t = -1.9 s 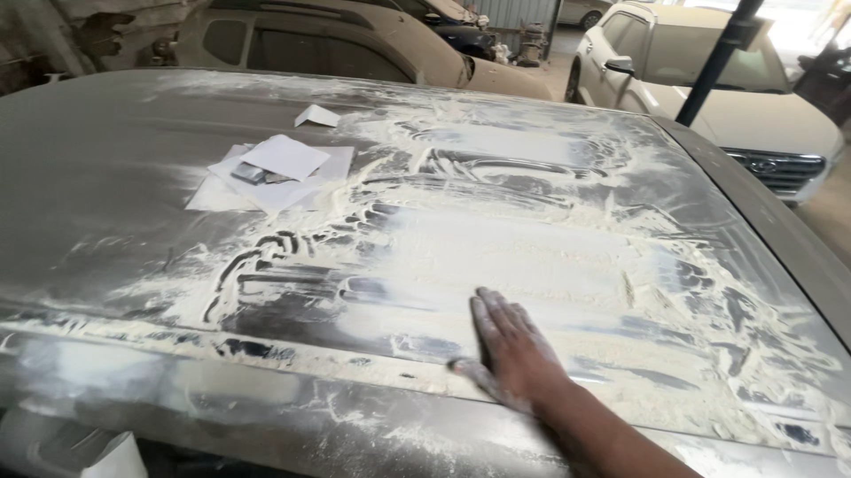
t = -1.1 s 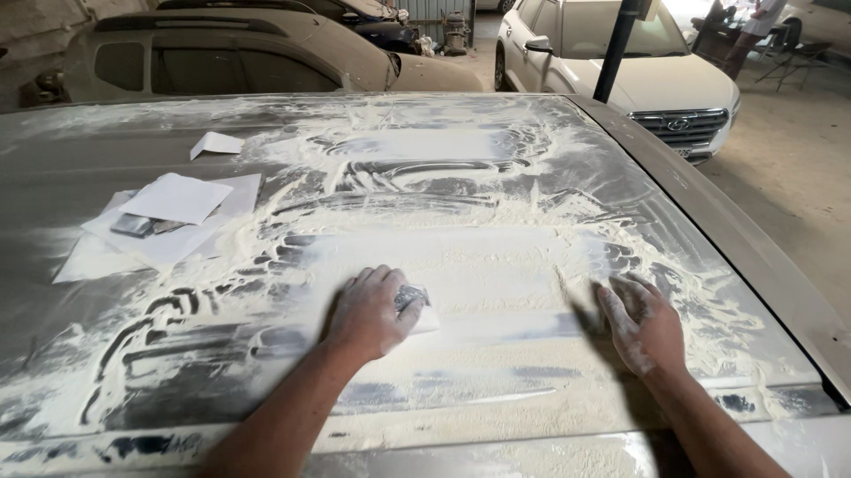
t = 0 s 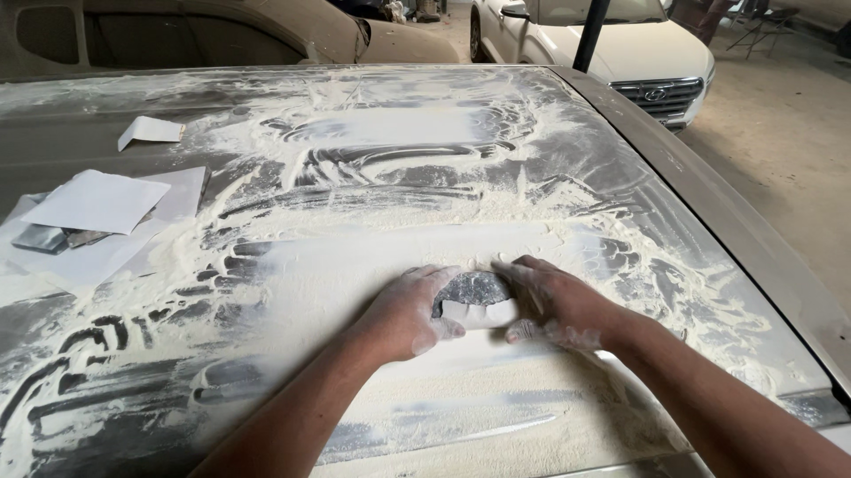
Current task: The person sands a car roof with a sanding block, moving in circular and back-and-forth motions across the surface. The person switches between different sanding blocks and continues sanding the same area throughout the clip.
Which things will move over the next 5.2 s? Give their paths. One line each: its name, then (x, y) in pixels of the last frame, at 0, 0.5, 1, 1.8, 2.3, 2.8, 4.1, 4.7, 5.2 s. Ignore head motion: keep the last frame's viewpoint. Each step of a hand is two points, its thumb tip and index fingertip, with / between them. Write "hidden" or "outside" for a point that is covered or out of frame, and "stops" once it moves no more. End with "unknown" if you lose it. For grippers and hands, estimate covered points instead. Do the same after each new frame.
grey sanding block wrapped in white sandpaper: (475, 297) (474, 295) (479, 302) (432, 280) (392, 312) (359, 287) (332, 284) (293, 306) (289, 320)
left hand: (461, 338)/(449, 270) (467, 319)/(459, 250) (466, 328)/(462, 260) (421, 321)/(416, 256) (378, 333)/(375, 262) (347, 332)/(343, 266) (323, 324)/(320, 257) (281, 351)/(287, 282) (278, 351)/(277, 283)
right hand: (505, 338)/(494, 270) (510, 311)/(489, 249) (510, 322)/(496, 262) (462, 318)/(459, 257) (420, 329)/(415, 264) (399, 325)/(398, 275) (376, 330)/(389, 301) (342, 350)/(343, 299) (319, 349)/(320, 282)

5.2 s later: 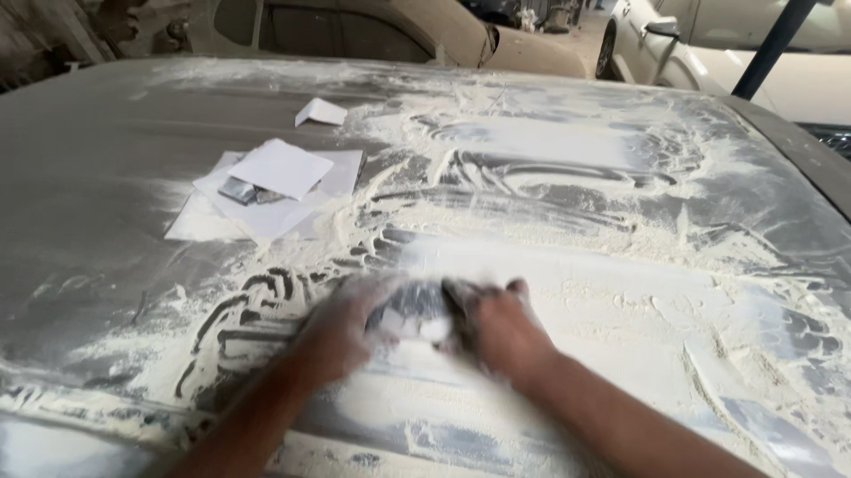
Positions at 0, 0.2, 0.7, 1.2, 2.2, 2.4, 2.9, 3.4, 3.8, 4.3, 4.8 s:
grey sanding block wrapped in white sandpaper: (414, 311) (465, 383) outside outside outside outside outside outside (561, 407) (527, 443) (521, 395)
left hand: (399, 337)/(409, 273) (433, 403)/(438, 331) (635, 477)/(571, 359) outside/(750, 384) outside/(736, 403) outside/(624, 397) (480, 449)/(420, 368) outside/(574, 396) (518, 433)/(480, 359) (542, 419)/(528, 406) (524, 399)/(510, 398)
right hand: (437, 346)/(446, 281) (509, 435)/(516, 355) outside outside outside outside outside outside (599, 463)/(607, 394) (521, 474)/(530, 411) (531, 457)/(524, 401)

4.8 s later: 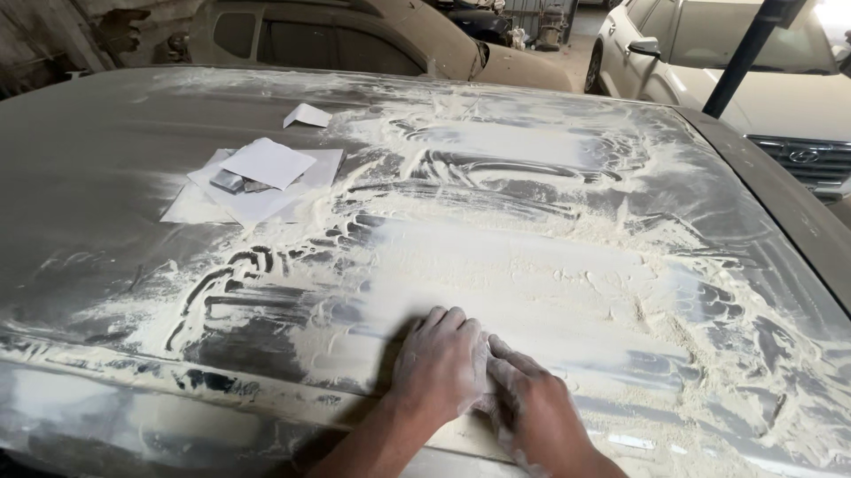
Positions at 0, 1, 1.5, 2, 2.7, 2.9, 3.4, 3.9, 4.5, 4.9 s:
grey sanding block wrapped in white sandpaper: (481, 358) (466, 363) (482, 399) (506, 370) (521, 369) (529, 411) (533, 362) (494, 401) (456, 348) (111, 457)
left hand: (481, 358)/(471, 360) (457, 370)/(453, 362) (478, 385)/(471, 372) (500, 369)/(491, 368) (517, 377)/(507, 371) (530, 392)/(516, 381) (529, 370)/(520, 362) (502, 386)/(495, 364) (434, 329)/(434, 325) (175, 370)/(192, 364)
right hand: (490, 413)/(485, 365) (486, 422)/(471, 376) (494, 420)/(486, 381) (510, 430)/(509, 387) (534, 433)/(524, 384) (515, 436)/(524, 383) (537, 433)/(531, 383) (496, 416)/(494, 366) (496, 398)/(509, 336) (438, 473)/(467, 370)

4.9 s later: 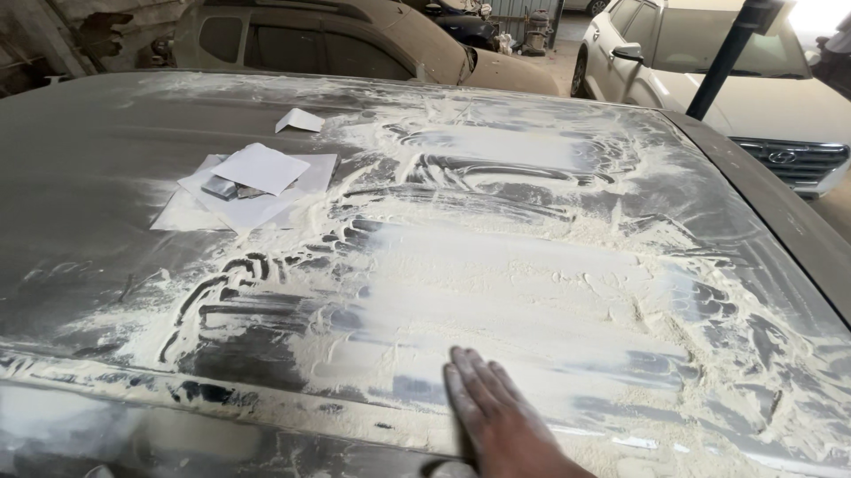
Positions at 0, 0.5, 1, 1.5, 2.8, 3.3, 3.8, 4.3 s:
grey sanding block wrapped in white sandpaper: (98, 473) (209, 418) (313, 366) (452, 374) (401, 363) (384, 344) hidden hidden
left hand: (166, 381)/(183, 375) (140, 384)/(156, 381) (291, 341)/(296, 340) (456, 367)/(447, 361) (397, 341)/(393, 320) (387, 337)/(381, 307) (36, 426)/(51, 416) (67, 432)/(74, 421)
right hand: outside/(464, 375) (438, 468)/(442, 363) (626, 438)/(645, 377) (676, 465)/(691, 417) (671, 462)/(682, 428) (683, 456)/(691, 419) (422, 463)/(448, 351) (436, 451)/(444, 346)

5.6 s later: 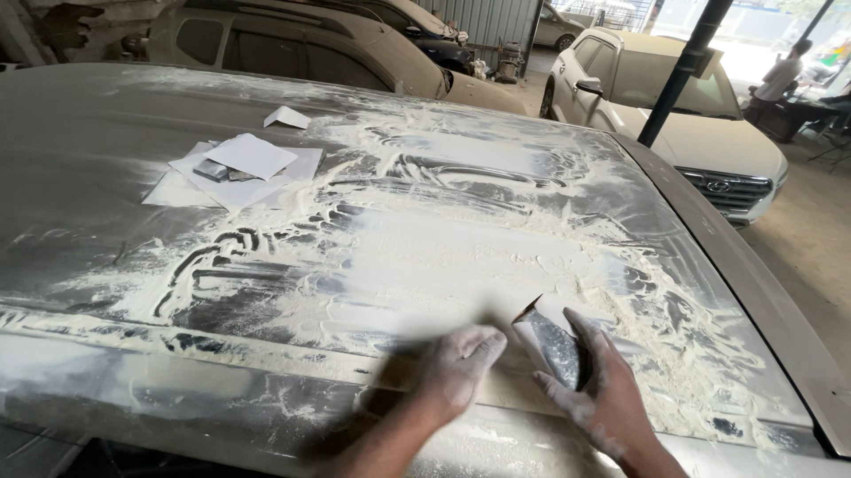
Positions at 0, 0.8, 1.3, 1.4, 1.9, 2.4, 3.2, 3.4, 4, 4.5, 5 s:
grey sanding block wrapped in white sandpaper: (549, 345) (657, 348) (508, 329) (489, 329) (486, 321) (506, 326) (574, 310) (588, 349) (536, 311) (497, 335) (462, 295)
left hand: (498, 342)/(494, 338) (608, 404)/(572, 326) (342, 319)/(308, 272) (305, 307)/(265, 263) (275, 285)/(237, 252) (274, 285)/(236, 257) (269, 285)/(235, 255) (270, 286)/(235, 257) (275, 281)/(239, 254) (279, 282)/(245, 255) (278, 278)/(247, 253)
right hand: (534, 379)/(569, 311) (635, 370)/(665, 336) (495, 352)/(508, 317) (485, 350)/(494, 314) (475, 335)/(481, 306) (491, 315)/(495, 301) (578, 336)/(578, 312) (575, 355)/(571, 320) (525, 330)/(537, 306) (485, 344)/(483, 308) (452, 317)/(467, 290)

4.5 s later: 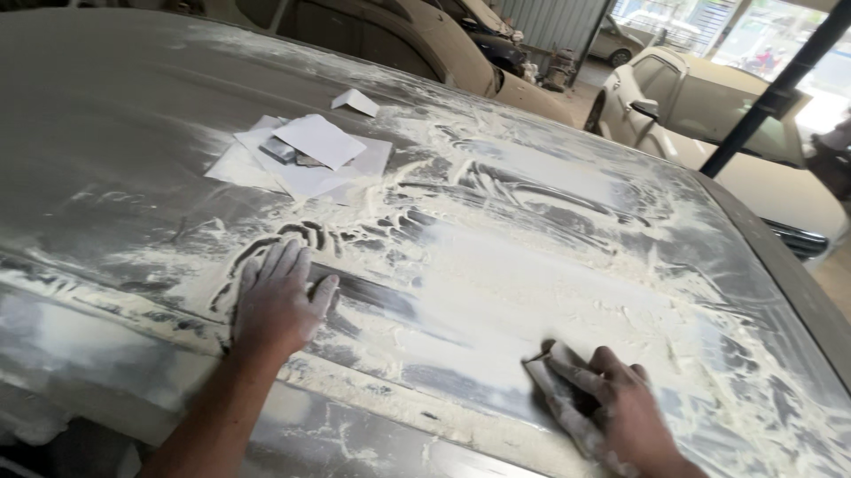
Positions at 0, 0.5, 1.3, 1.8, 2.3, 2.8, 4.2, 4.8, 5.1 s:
grey sanding block wrapped in white sandpaper: (564, 382) (529, 330) (483, 310) (443, 342) (426, 297) (629, 361) (749, 459) (545, 333) (520, 317)
left hand: (334, 281)/(301, 245) (334, 277)/(304, 243) (340, 276)/(309, 243) (339, 280)/(308, 246) (334, 280)/(306, 253) (354, 283)/(320, 238) (461, 335)/(412, 278) (541, 360)/(530, 280) (514, 345)/(508, 279)
right hand: (550, 390)/(548, 347) (517, 353)/(533, 324) (468, 337)/(477, 303) (418, 352)/(426, 303) (404, 319)/(418, 291) (614, 369)/(631, 344) (779, 462)/(769, 438) (549, 363)/(547, 293) (534, 343)/(535, 286)

